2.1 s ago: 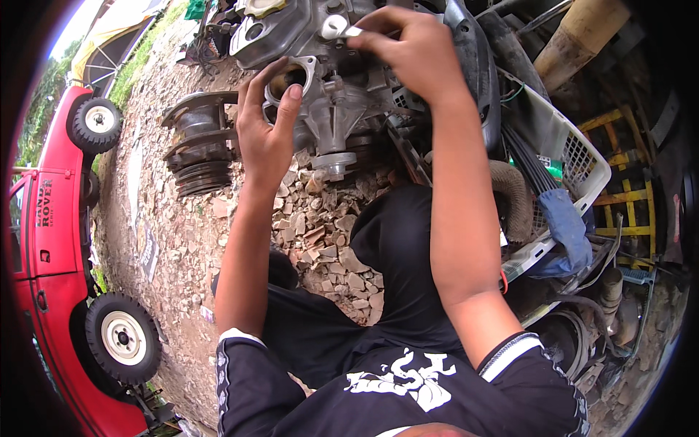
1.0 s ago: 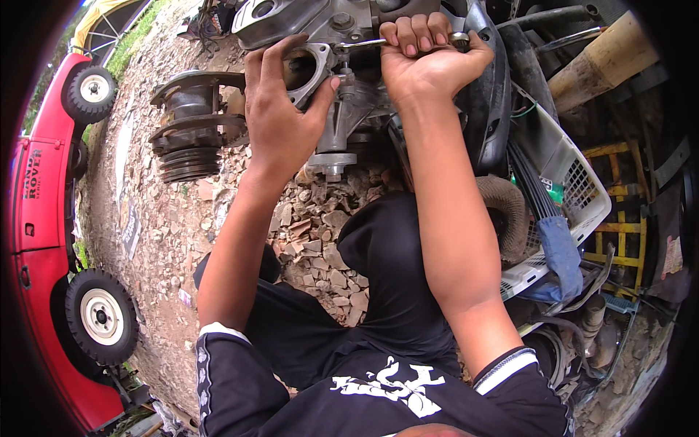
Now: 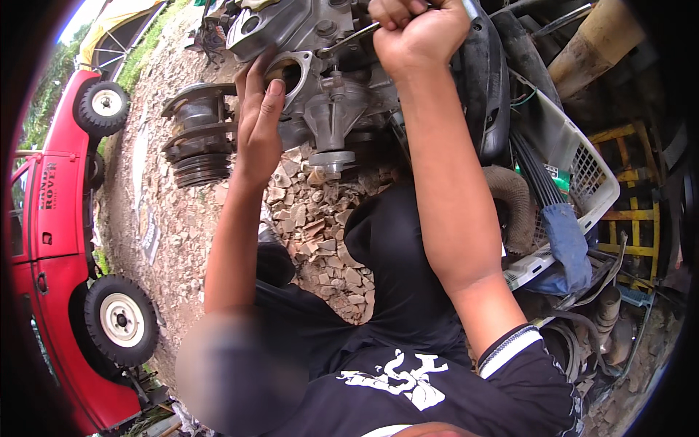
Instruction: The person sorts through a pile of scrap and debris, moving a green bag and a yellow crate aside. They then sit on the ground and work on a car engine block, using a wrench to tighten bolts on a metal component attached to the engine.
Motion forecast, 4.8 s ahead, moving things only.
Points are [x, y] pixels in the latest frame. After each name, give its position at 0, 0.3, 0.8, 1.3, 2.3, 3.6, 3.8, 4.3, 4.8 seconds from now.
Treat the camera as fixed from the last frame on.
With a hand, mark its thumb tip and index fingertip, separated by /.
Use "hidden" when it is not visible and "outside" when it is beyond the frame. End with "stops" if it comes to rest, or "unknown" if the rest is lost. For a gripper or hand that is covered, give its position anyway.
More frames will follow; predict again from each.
silver combination wrench: [377, 24] [371, 29] [374, 29] [450, 38] [481, 32] [379, 30] [376, 28] [377, 21] outside
left hand: [278, 79]/[273, 47] [272, 86]/[254, 61] [283, 115]/[268, 88] [311, 117]/[297, 98] [305, 122]/[290, 97] [340, 52]/[347, 22] [371, 21]/[369, 28] [383, 20]/[355, 27] outside/[349, 5]
right hand: outside outside outside/[417, 1] [489, 8]/[486, 14] [506, 19]/[505, 24] outside outside/[424, 3] outside outside

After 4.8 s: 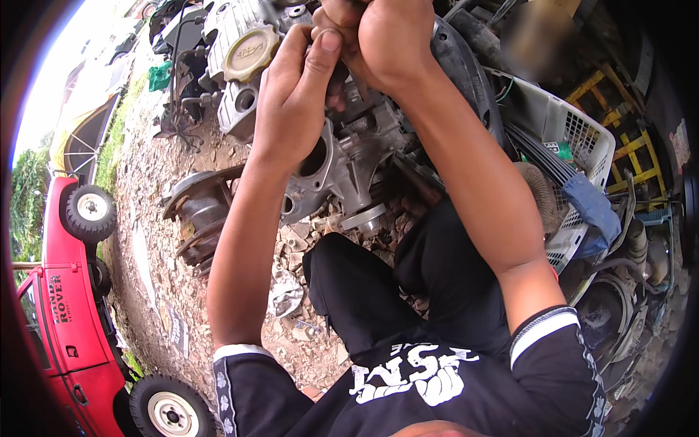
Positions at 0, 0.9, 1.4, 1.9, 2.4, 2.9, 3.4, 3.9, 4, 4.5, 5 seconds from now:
silver combination wrench: [347, 49] [376, 79] [386, 84] [421, 40] [472, 12] [429, 41] [385, 77] [381, 80] [376, 81] [435, 62] [308, 86]
left hand: [337, 35]/[338, 54] [312, 78]/[348, 59] [365, 81]/[361, 57] [392, 83]/[374, 60] [439, 32]/[437, 23] [416, 45]/[417, 44] [312, 79]/[336, 55] [287, 88]/[307, 66] [288, 89]/[308, 66] [293, 187]/[283, 171] [296, 235]/[275, 225]
right hand: outside [428, 37]/[427, 59] [434, 58]/[424, 71] [462, 20]/[455, 31] outside [435, 46]/[425, 28] [400, 58]/[383, 66] [393, 65]/[375, 74] [386, 62]/[368, 74] [448, 10]/[448, 45] [287, 75]/[307, 80]

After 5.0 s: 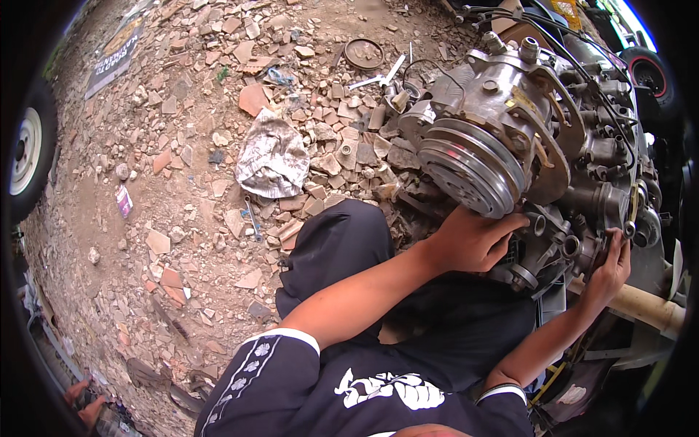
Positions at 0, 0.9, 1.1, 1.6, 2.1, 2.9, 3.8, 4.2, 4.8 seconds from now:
silver combination wrench: [612, 238] [554, 230] [529, 229] [318, 109] [334, 65] [357, 166] [235, 368] [246, 375] [210, 384]
flat brown abrasive strip: [337, 56] [337, 56] [337, 56] [337, 56] [335, 53] [334, 158] [221, 405] [239, 408] [193, 423]
left hand: [506, 234]/[524, 220] [493, 230]/[510, 235] [463, 198]/[484, 199] [268, 146]/[268, 138] [267, 152]/[271, 145] [272, 150]/[274, 144] [232, 385]/[229, 376] [248, 391]/[245, 387] [207, 398]/[201, 390]
right hand: [621, 233]/[611, 232] [541, 231]/[532, 221] [504, 234]/[496, 228] [306, 111]/[310, 116] [332, 67]/[334, 67] [346, 165]/[352, 157] [244, 384]/[233, 376] [254, 388]/[246, 378] [218, 399]/[205, 387]

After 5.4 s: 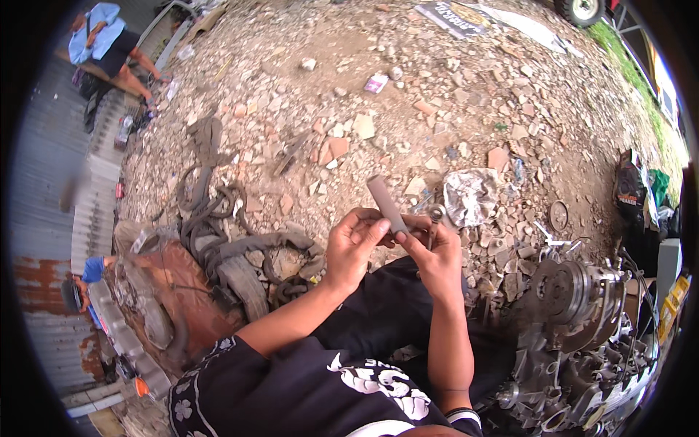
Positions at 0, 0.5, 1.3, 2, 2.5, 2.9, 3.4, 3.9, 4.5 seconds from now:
silver combination wrench: [434, 229] [224, 282] [134, 313] [197, 318] [456, 319] [532, 383] [540, 360] outside [532, 425]
flat brown abrasive strip: [387, 205] [190, 292] hidden hidden hidden hidden hidden hidden hidden
left hand: [382, 223]/[384, 216] [198, 312]/[192, 303] [163, 336]/[154, 323] [157, 330]/[148, 323] [386, 312]/[397, 302] [522, 349]/[529, 343] [562, 316]/[583, 305] [566, 310]/[581, 305] [559, 416]/[563, 420]
right hand: [400, 234]/[401, 219] [216, 305]/[214, 289] [114, 318]/[115, 306] [188, 321]/[181, 315] [450, 322]/[439, 298] [537, 376]/[536, 355] [538, 372]/[539, 355] outside [530, 436]/[534, 423]

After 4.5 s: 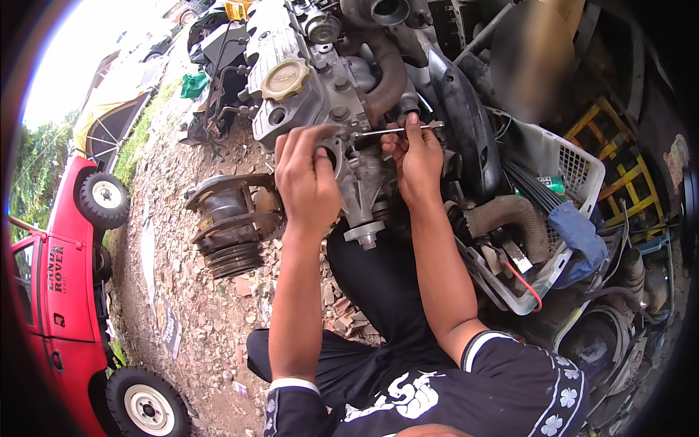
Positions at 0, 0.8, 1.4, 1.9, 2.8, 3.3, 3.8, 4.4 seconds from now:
silver combination wrench: [400, 130] [399, 112] [373, 132] [368, 131] [371, 129] [368, 130] [366, 126] [381, 128]
left hand: [324, 150]/[331, 129] [325, 159]/[329, 134] [315, 161]/[319, 135] [315, 162]/[320, 136] [315, 161]/[320, 138] [314, 161]/[320, 138] [315, 161]/[320, 137] [313, 152]/[320, 136]
right hand: [413, 115]/[398, 125] [402, 97]/[391, 106] [348, 138]/[361, 148] [342, 140]/[356, 144] [343, 135]/[357, 143] [343, 134]/[358, 143] [339, 137]/[356, 139] [346, 133]/[362, 138]

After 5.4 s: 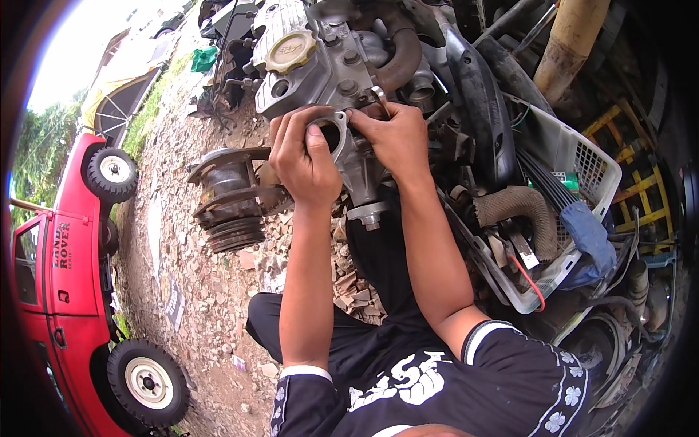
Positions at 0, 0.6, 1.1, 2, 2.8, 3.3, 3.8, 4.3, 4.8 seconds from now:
silver combination wrench: [386, 107] [387, 103] [382, 108] [412, 101] [400, 111] [394, 113] stops
left hand: [317, 126]/[325, 111] [316, 126]/[325, 111] [314, 130]/[324, 111] [354, 127]/[340, 111] [349, 124]/[334, 113] [348, 124]/[329, 111] stops
right hand: [351, 114]/[363, 118] [348, 113]/[355, 116] [350, 115]/[361, 122] [484, 90]/[442, 80] [452, 94]/[437, 91] [430, 107]/[431, 99] [425, 107]/[427, 102] [425, 107]/[430, 106] [430, 108]/[437, 110]

